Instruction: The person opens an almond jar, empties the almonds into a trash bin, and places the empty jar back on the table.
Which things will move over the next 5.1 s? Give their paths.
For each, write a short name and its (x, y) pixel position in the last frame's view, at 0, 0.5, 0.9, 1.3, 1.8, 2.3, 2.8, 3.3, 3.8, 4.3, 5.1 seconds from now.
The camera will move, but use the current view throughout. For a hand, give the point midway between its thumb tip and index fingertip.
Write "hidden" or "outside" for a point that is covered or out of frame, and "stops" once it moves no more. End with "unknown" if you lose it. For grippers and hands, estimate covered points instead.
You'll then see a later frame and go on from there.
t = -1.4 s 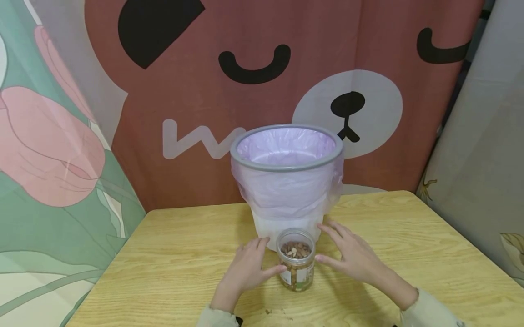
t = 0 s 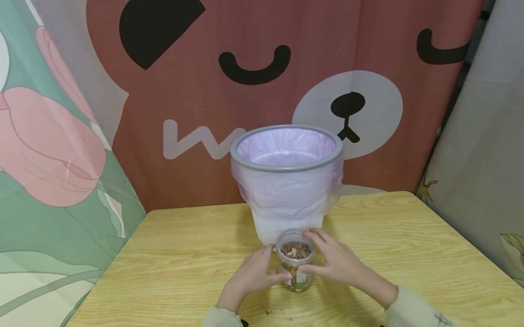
left hand: (286, 259) (288, 260) (291, 258) (292, 258) (293, 257) (294, 257) (299, 259) stops

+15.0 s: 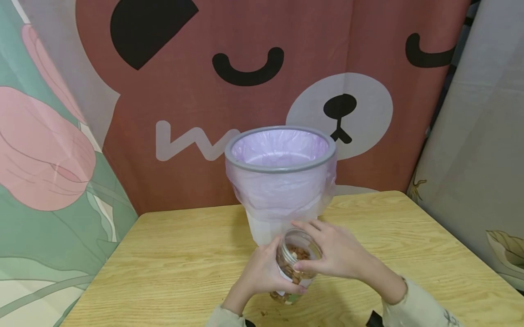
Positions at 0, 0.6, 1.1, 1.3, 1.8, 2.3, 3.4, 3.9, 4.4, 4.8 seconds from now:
right hand: (294, 245) (294, 249) (292, 252) (292, 253) (298, 254) (294, 245) (293, 255) (299, 259) (293, 250) (293, 250)

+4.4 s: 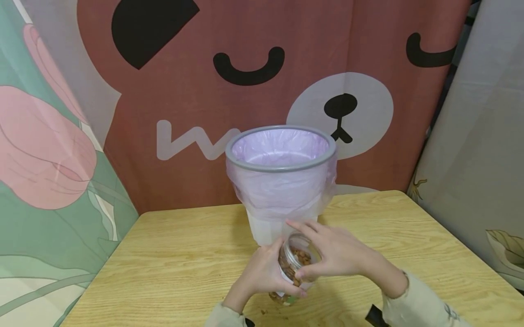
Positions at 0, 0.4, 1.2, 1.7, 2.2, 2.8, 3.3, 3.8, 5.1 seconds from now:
clear round jar lid: (304, 252) (304, 252) (305, 253) (306, 254) (307, 255) (310, 256) (314, 257) (321, 261) (333, 265)
right hand: (293, 248) (293, 249) (296, 253) (298, 255) (301, 259) (307, 260) (311, 260) (314, 262) (326, 265)

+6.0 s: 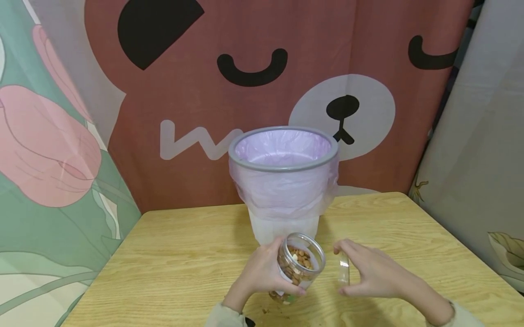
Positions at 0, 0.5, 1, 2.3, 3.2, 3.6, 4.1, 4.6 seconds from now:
clear round jar lid: (344, 270) (347, 277) (346, 280) (343, 278) (344, 281) (344, 281) (344, 284) (346, 288)
right hand: (338, 272) (343, 279) (348, 282) (360, 288) (361, 297) (361, 298) (363, 300) (364, 301)

